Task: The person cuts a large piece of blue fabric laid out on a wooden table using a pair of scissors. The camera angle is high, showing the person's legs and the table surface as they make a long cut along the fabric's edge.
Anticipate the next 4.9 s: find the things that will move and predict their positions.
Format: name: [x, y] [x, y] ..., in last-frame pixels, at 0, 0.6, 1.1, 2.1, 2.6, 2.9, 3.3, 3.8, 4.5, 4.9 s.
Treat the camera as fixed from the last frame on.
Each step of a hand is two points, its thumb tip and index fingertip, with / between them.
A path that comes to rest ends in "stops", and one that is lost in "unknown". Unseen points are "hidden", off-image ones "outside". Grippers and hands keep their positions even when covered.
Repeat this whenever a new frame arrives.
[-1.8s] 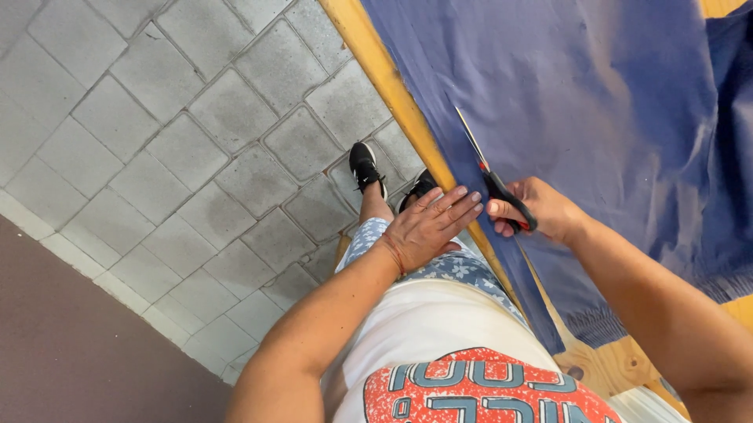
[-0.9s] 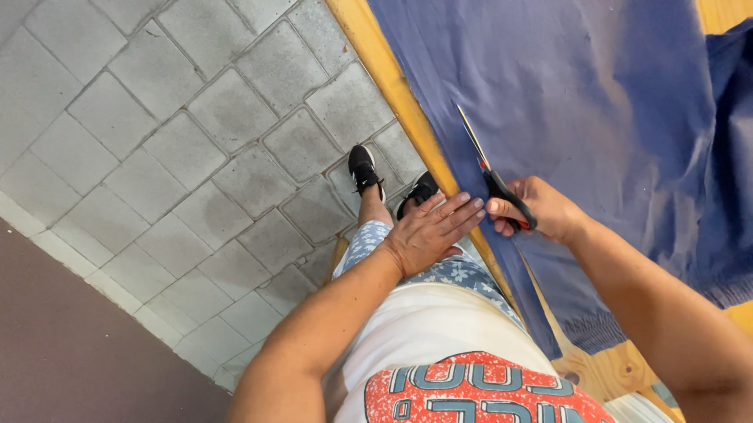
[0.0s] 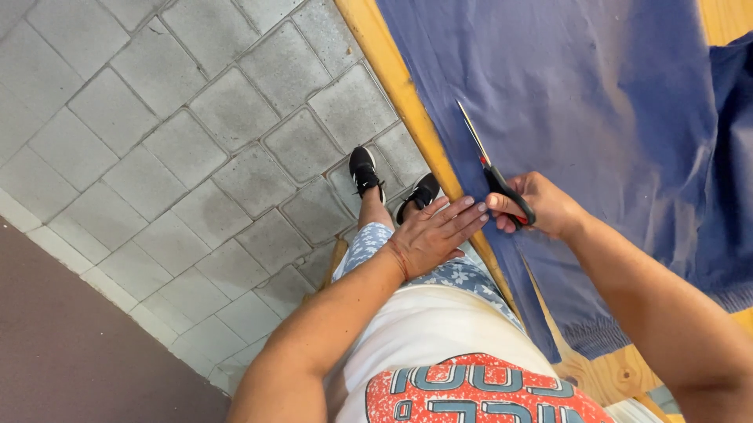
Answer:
black and red scissors: [487, 167] [484, 155] [484, 155] [483, 147] [483, 145] [482, 144] [481, 145] [484, 144] [478, 131] [478, 130]
left hand: [465, 251]/[486, 217] [464, 251]/[486, 218] [464, 251]/[486, 218] [469, 260]/[486, 219] [454, 206]/[458, 127] stops
right hand: [481, 201]/[495, 213] [480, 186]/[492, 202] [478, 188]/[491, 201] [484, 178]/[489, 200] [481, 176]/[489, 193] [478, 176]/[487, 193] [477, 177]/[490, 192] [481, 177]/[496, 190] [473, 166]/[488, 180] [473, 164]/[488, 179]

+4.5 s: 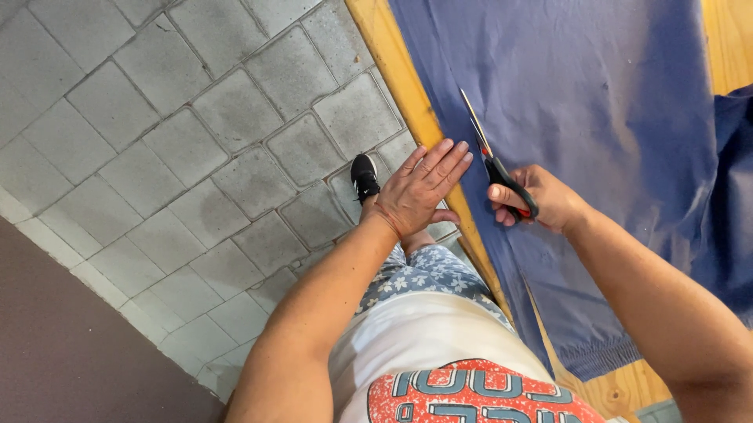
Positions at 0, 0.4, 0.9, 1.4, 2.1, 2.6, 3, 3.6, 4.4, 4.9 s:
black and red scissors: [489, 159] [489, 157] [489, 152] [486, 146] [486, 142] [482, 133] [482, 132] [479, 124] stops
left hand: [464, 227]/[469, 158] [464, 227]/[470, 157] [464, 227]/[470, 157] [463, 227]/[470, 159] [465, 227]/[471, 158] [465, 228]/[471, 158] [465, 227]/[471, 158] [466, 227]/[472, 159] [467, 225]/[471, 157] [446, 228]/[465, 163]
right hand: [483, 193]/[496, 206] [483, 190]/[496, 205] [482, 184]/[491, 201] [480, 178]/[493, 195] [478, 174]/[491, 191] [476, 163]/[488, 183] [474, 163]/[489, 181] [470, 154]/[484, 176] [468, 149]/[484, 169] [471, 154]/[485, 169]

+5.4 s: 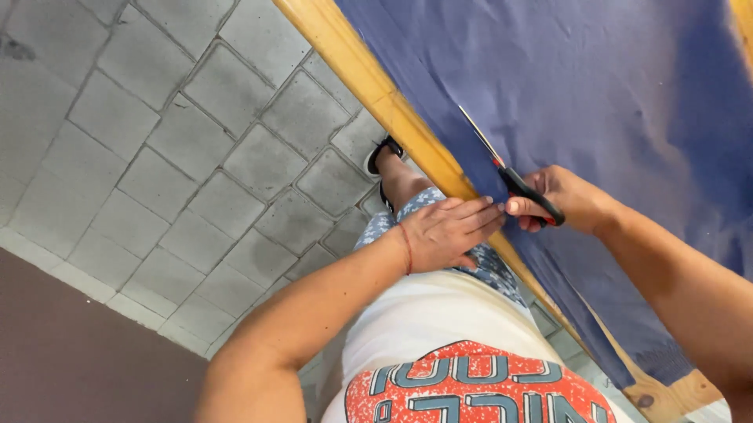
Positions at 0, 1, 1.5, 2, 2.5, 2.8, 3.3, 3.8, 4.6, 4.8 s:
black and red scissors: [504, 169] [499, 176] [496, 167] [492, 161] [492, 159] [491, 158] [486, 148] [479, 139] stops
large blue fabric: [600, 147] [582, 140] [583, 127] [582, 120] [584, 114] [583, 110] [583, 110] [582, 107] [582, 101] [581, 100]
left hand: [479, 274]/[503, 219] [420, 128]/[419, 128] [442, 125]/[433, 137] [438, 131]/[435, 142] [435, 126]/[431, 139] [435, 109]/[430, 125] [429, 111]/[425, 121] [430, 114]/[427, 126] [430, 106]/[425, 122] [430, 105]/[425, 122]
right hand: [502, 211]/[517, 214] [499, 219]/[522, 220] [496, 211]/[511, 211] [494, 205]/[510, 204] [490, 205]/[509, 204] [489, 204]/[509, 204] [486, 192]/[504, 194] [478, 185]/[499, 187] stops

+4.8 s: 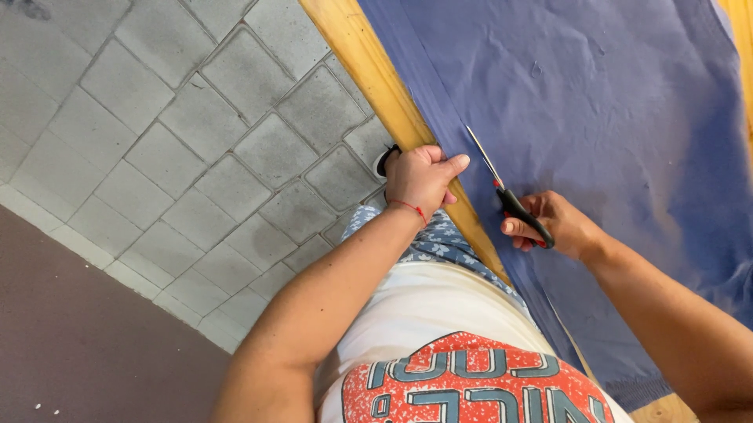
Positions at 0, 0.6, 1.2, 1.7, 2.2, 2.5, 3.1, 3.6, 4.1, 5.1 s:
black and red scissors: [501, 189] [498, 180] [496, 177] [491, 165] [490, 163] [488, 159] [486, 152] [484, 156] [485, 153] [473, 134]
large blue fabric: [598, 155] [598, 152] [596, 148] [594, 142] [593, 137] [592, 134] [590, 130] [585, 125] [584, 119] [573, 114]
left hand: [464, 158]/[455, 171] [460, 149]/[446, 155] [464, 146]/[450, 158] [464, 146]/[450, 161] [460, 145]/[446, 157] [463, 144]/[449, 154] [462, 142]/[445, 157] [447, 94]/[437, 109] [436, 80]/[432, 108] [442, 105]/[434, 113]
right hand: [493, 231]/[513, 235] [492, 221]/[508, 227] [489, 219]/[506, 224] [483, 208]/[502, 216] [483, 205]/[499, 211] [482, 202]/[499, 209] [481, 195]/[495, 203] [480, 199]/[495, 204] [481, 198]/[497, 203] [466, 180]/[487, 186]

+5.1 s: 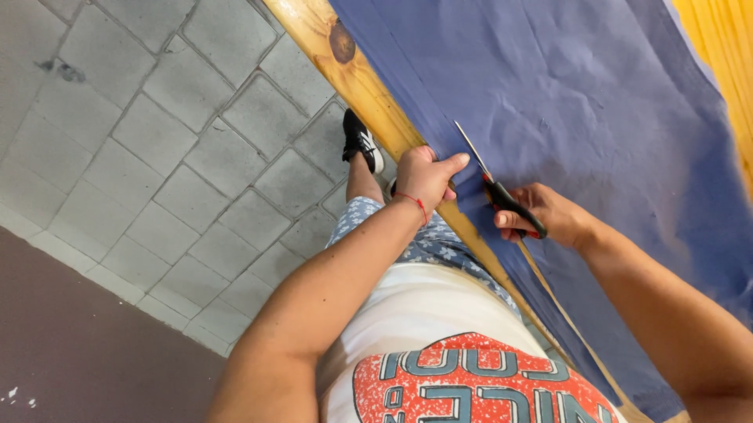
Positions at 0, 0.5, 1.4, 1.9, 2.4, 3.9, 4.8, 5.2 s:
black and red scissors: [491, 182] [488, 181] [483, 171] [481, 171] [479, 161] [477, 162] [467, 143] [466, 142]
large blue fabric: [580, 165] [579, 159] [572, 150] [570, 150] [571, 148] [567, 138] [561, 128] [560, 128]
left hand: [462, 160]/[453, 165] [461, 159]/[452, 166] [457, 160]/[452, 164] [461, 159]/[453, 164] [459, 160]/[454, 162] [429, 108]/[421, 120] [434, 115]/[420, 118] [434, 115]/[420, 119]
right hand: [488, 224]/[507, 227] [487, 224]/[506, 226] [482, 214]/[501, 216] [479, 214]/[498, 217] [476, 201]/[495, 204] [473, 202]/[491, 206] [467, 181]/[485, 188] [465, 181]/[482, 187]

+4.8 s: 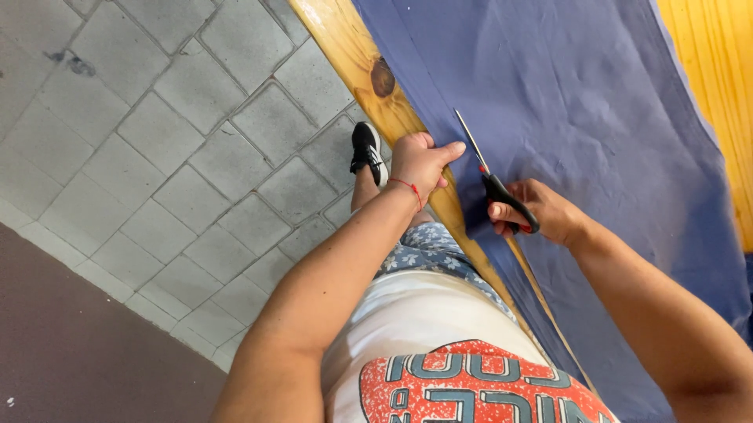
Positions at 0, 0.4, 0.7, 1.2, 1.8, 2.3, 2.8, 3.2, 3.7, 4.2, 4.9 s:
black and red scissors: [487, 175] [486, 174] [486, 174] [483, 166] [478, 156] [478, 156] [480, 158] [472, 143] [470, 144] [469, 142] [464, 123]
large blue fabric: [576, 169] [576, 169] [575, 167] [574, 164] [572, 161] [571, 158] [570, 149] [565, 138] [560, 128] [559, 123] [558, 117]
left hand: [457, 147]/[441, 147] [457, 147]/[442, 148] [458, 146]/[443, 148] [457, 147]/[445, 148] [460, 147]/[447, 150] [465, 139]/[452, 146] [441, 103]/[418, 105] [442, 109]/[420, 113] [439, 109]/[425, 117] [435, 96]/[422, 108] [428, 85]/[407, 92]
right hand: [485, 211]/[501, 219] [483, 211]/[498, 218] [481, 212]/[498, 218] [479, 205]/[495, 211] [471, 195]/[487, 202] [474, 195]/[490, 203] [475, 199]/[490, 204] [469, 182]/[482, 190] [467, 183]/[483, 191] [464, 184]/[482, 190] [457, 162]/[472, 172]

